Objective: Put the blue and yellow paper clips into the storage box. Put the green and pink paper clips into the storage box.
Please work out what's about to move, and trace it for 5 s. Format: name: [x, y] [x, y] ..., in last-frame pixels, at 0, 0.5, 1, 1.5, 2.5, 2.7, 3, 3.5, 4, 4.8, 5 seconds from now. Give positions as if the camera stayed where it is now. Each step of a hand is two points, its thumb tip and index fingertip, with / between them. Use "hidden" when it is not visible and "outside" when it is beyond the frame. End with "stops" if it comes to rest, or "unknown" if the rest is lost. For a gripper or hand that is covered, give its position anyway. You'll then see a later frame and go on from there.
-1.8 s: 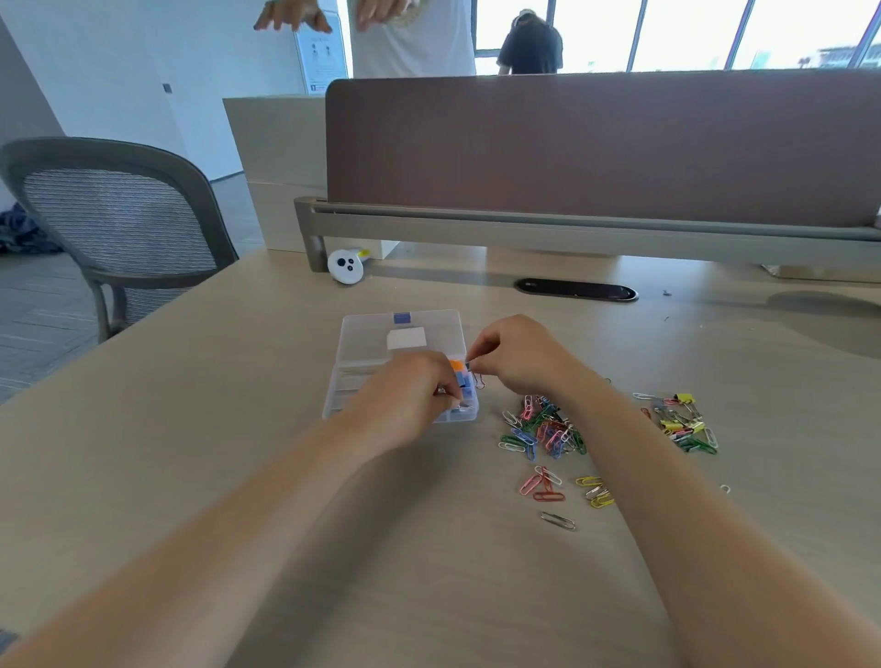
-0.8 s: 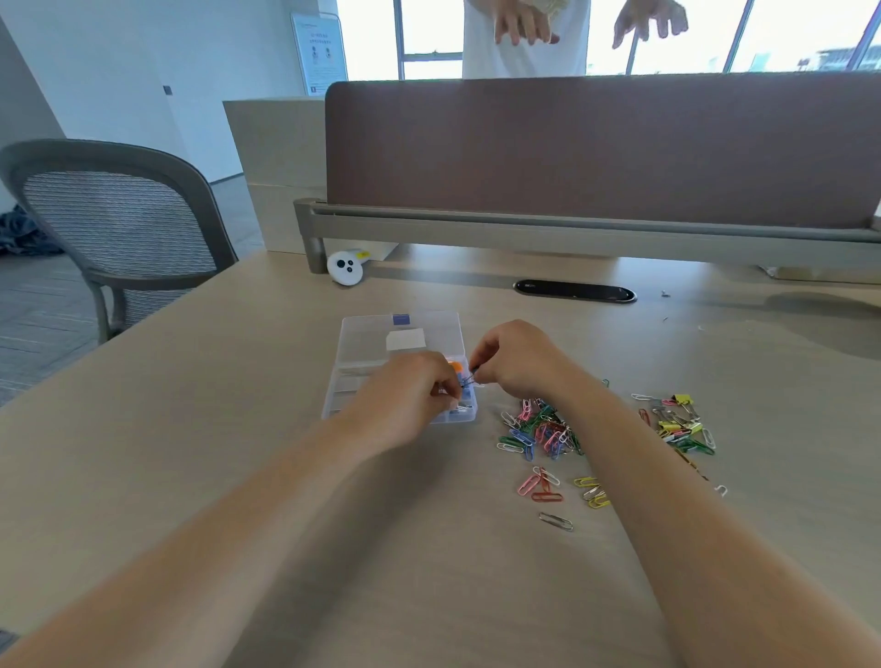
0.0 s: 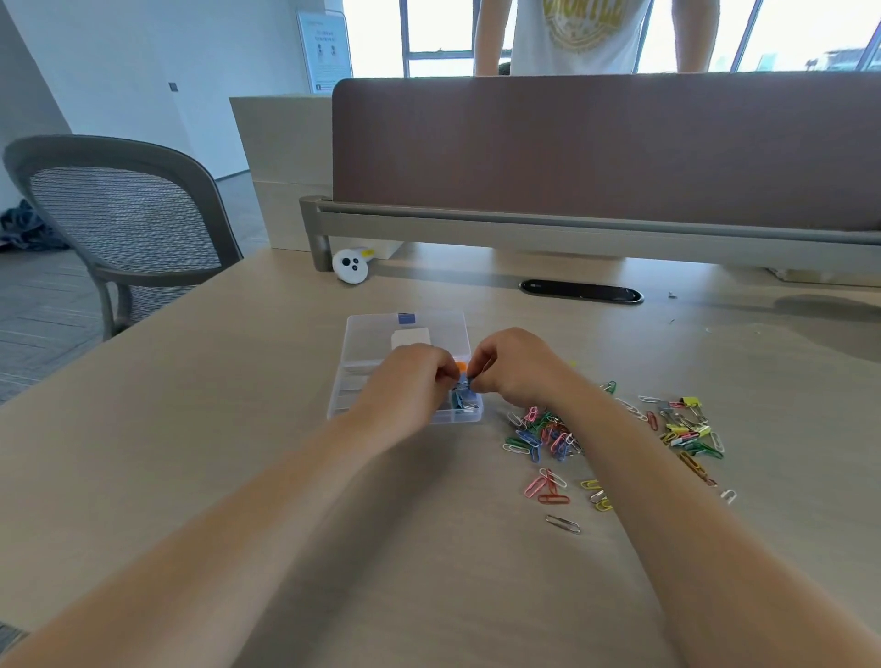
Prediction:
small yellow binder clip: hidden [569, 366] [569, 366] [569, 366] [569, 366] [565, 366] [562, 372] [575, 380] [619, 388] [701, 404] [698, 401]
left hand: [447, 369]/[457, 375] [455, 381]/[456, 392] [451, 381]/[456, 394] [453, 380]/[458, 395] [559, 351]/[567, 354] [559, 346]/[567, 351] [553, 349]/[562, 356] [568, 361]/[577, 370] [573, 367]/[580, 376] [709, 394]/[711, 386] [702, 397]/[715, 380]
right hand: [469, 386]/[468, 382] [467, 390]/[469, 389] [474, 388]/[472, 390] [477, 388]/[473, 393] [595, 359]/[584, 363] [569, 359]/[563, 348] [578, 370]/[575, 372] [580, 385]/[575, 375] [580, 376]/[585, 376] [755, 390]/[735, 398] [768, 402]/[749, 407]

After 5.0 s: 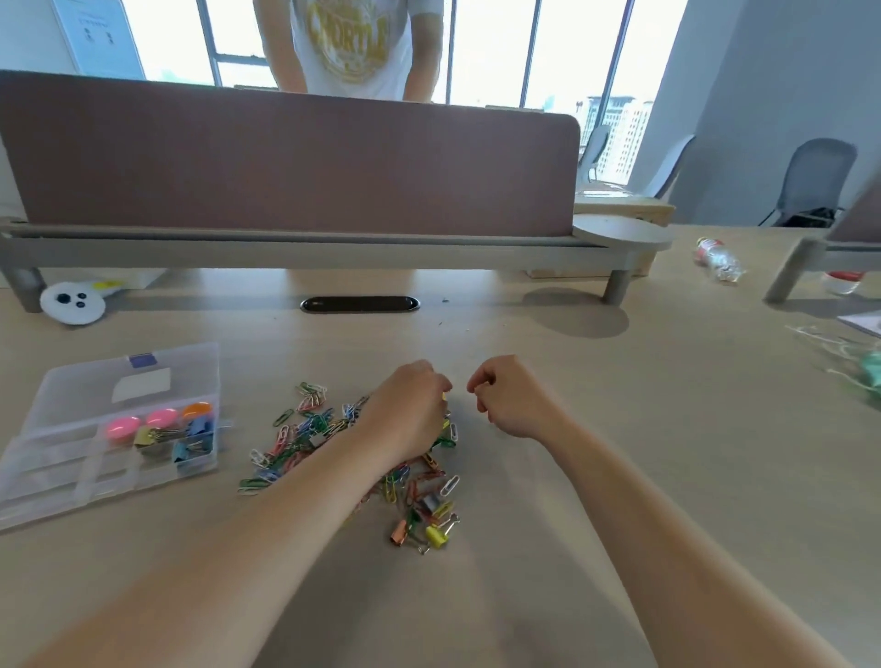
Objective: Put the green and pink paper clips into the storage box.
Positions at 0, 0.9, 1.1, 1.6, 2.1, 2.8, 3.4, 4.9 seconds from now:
small yellow binder clip: [434, 399] [426, 390] [421, 396] [407, 402] [278, 406] [129, 458] hidden [130, 472]
yellow binder clip: hidden hidden hidden hidden [317, 398] [145, 429] [155, 436] [150, 441]
left hand: [437, 394]/[452, 376] [422, 383]/[423, 373] [418, 388]/[417, 379] [404, 394]/[404, 387] [283, 401]/[278, 392] [121, 452]/[115, 453] [145, 453]/[149, 459] [123, 438]/[122, 437]
right hand: [489, 388]/[469, 397] [438, 406]/[452, 412] [430, 416]/[442, 413] [442, 411]/[444, 409] [319, 367]/[323, 381] [163, 418]/[186, 421] [168, 422]/[185, 432] [162, 416]/[185, 423]

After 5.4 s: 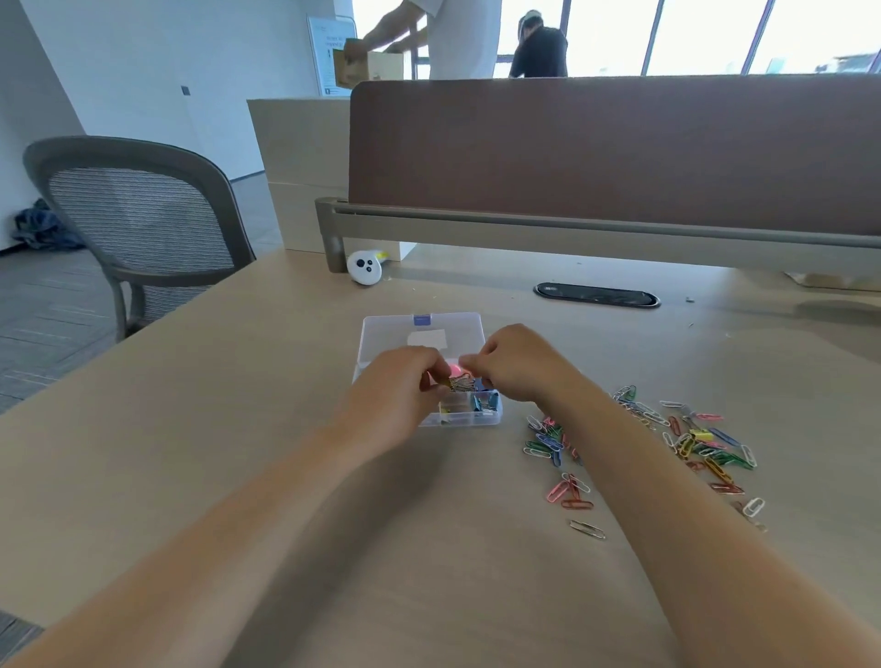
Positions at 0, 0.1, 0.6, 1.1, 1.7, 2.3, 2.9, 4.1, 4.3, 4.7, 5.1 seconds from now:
left hand: [446, 382]/[448, 376] [440, 383]/[445, 381] [443, 395]/[452, 399] [444, 390]/[449, 398] [439, 378]/[445, 384] [433, 384]/[443, 394] [437, 378]/[448, 393] [696, 408]/[702, 420] [688, 410]/[691, 422] [696, 424]/[696, 436] [720, 501]/[724, 516]
right hand: [464, 358]/[486, 378] [478, 345]/[493, 364] [480, 360]/[466, 352] [478, 368]/[467, 366] [459, 391]/[454, 387] [465, 386]/[459, 391] [468, 390]/[460, 395] [697, 421]/[747, 447] [695, 425]/[731, 437] [709, 427]/[730, 433] [788, 477]/[771, 478]

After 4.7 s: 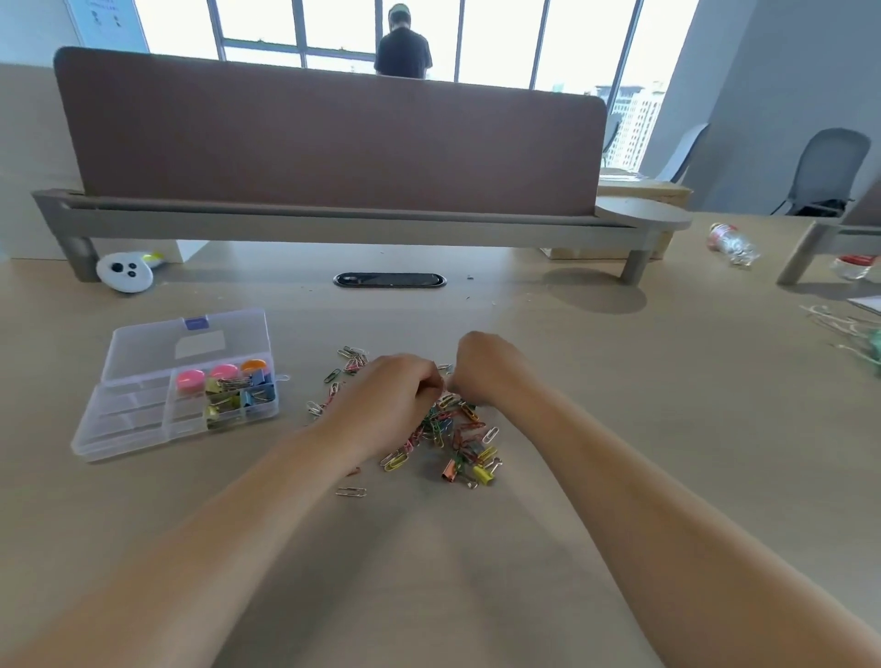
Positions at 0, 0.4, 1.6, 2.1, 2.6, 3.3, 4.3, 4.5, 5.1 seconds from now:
yellow binder clip: [482, 474] [482, 474] hidden [301, 387] [208, 380] [206, 382] [183, 390] [212, 382] [209, 381]
pink binder clip: [450, 470] [450, 470] hidden [248, 395] [140, 403] hidden [161, 420] hidden hidden
left hand: [436, 378]/[441, 388] [452, 437]/[457, 448] [408, 431]/[404, 425] [251, 390]/[241, 388] [174, 406]/[160, 401] [173, 406]/[176, 421] [167, 389]/[169, 389] [159, 400]/[167, 403] [169, 410]/[179, 418]
right hand: [462, 380]/[472, 380] [503, 405]/[494, 409] [433, 447]/[451, 434] [285, 400]/[293, 384] [212, 368]/[199, 369] [210, 373]/[203, 371] [183, 385]/[179, 382] [202, 361]/[223, 361] [205, 360]/[204, 362]

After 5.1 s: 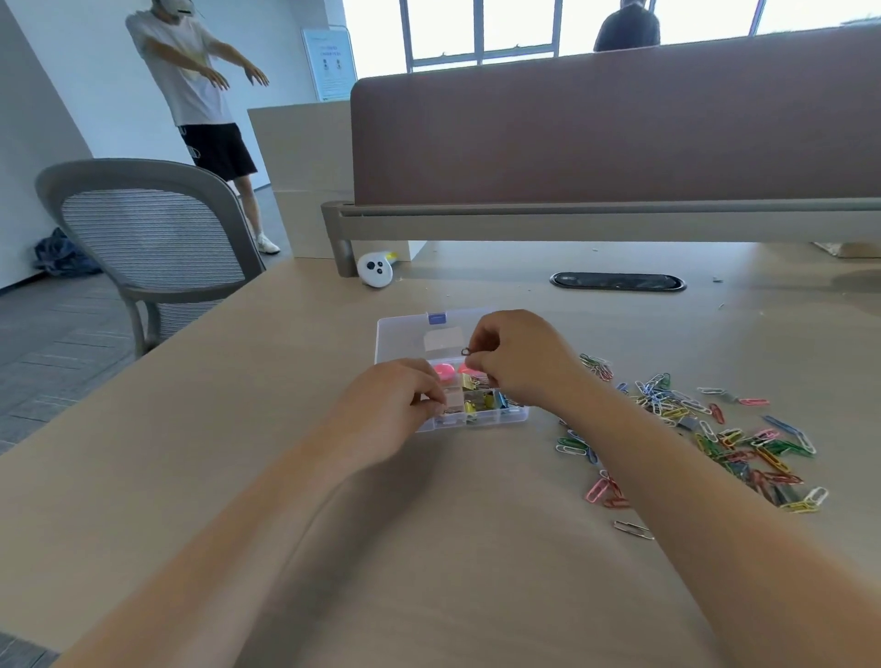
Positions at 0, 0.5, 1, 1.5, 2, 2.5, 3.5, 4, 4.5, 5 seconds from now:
yellow binder clip: [469, 377] [457, 384] [445, 391] [441, 404] [444, 404] [465, 397] [455, 404] stops
left hand: [439, 402]/[446, 410] [430, 371]/[432, 374] [434, 374]/[437, 380] [434, 380]/[432, 389] [433, 391]/[430, 401] [449, 363]/[449, 382] [629, 410]/[649, 405] [629, 393]/[648, 397] [713, 412]/[740, 421] [802, 475]/[816, 477]
right hand: [469, 357]/[470, 360] [455, 380]/[452, 379] [453, 389]/[446, 387] [467, 382]/[456, 386] [464, 386]/[458, 401] [487, 373]/[462, 373] [690, 416]/[684, 418] [706, 401]/[689, 409] [812, 434]/[798, 440] [874, 473]/[835, 473]

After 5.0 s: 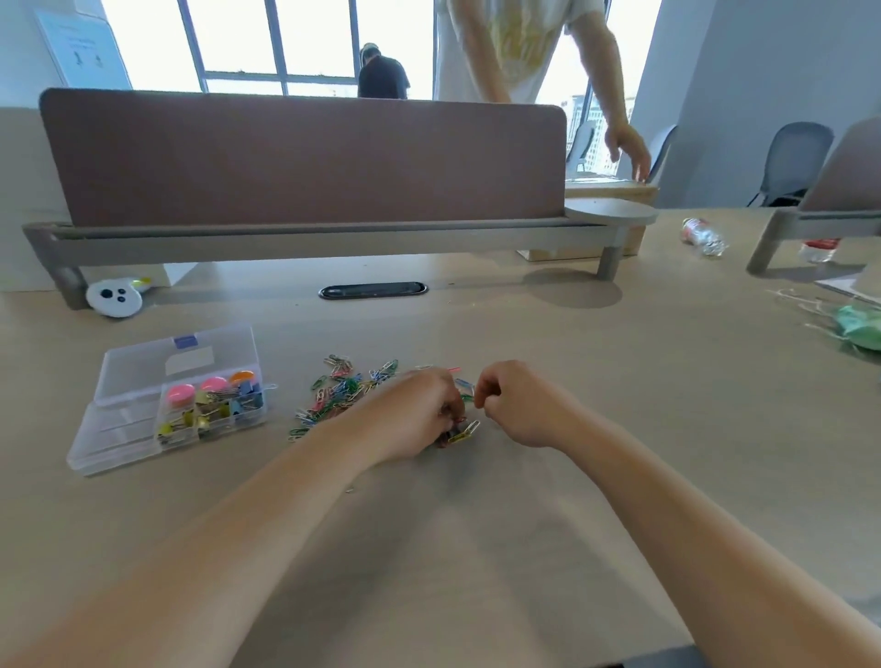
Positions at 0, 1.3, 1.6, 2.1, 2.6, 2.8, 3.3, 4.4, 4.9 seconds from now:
left hand: [451, 413]/[464, 413] [395, 387]/[412, 396] [388, 390]/[404, 397] [382, 395]/[399, 403] [372, 391]/[389, 400] [376, 395]/[394, 403] [376, 397]/[398, 407] [334, 366]/[354, 373] [314, 358]/[337, 373]
right hand: [494, 401]/[475, 407] [446, 413]/[439, 416] [447, 420]/[429, 425] [422, 443]/[431, 436] [425, 429]/[429, 433] [436, 417]/[431, 423] [413, 433]/[411, 420] [395, 374]/[384, 382] [369, 361]/[358, 375]

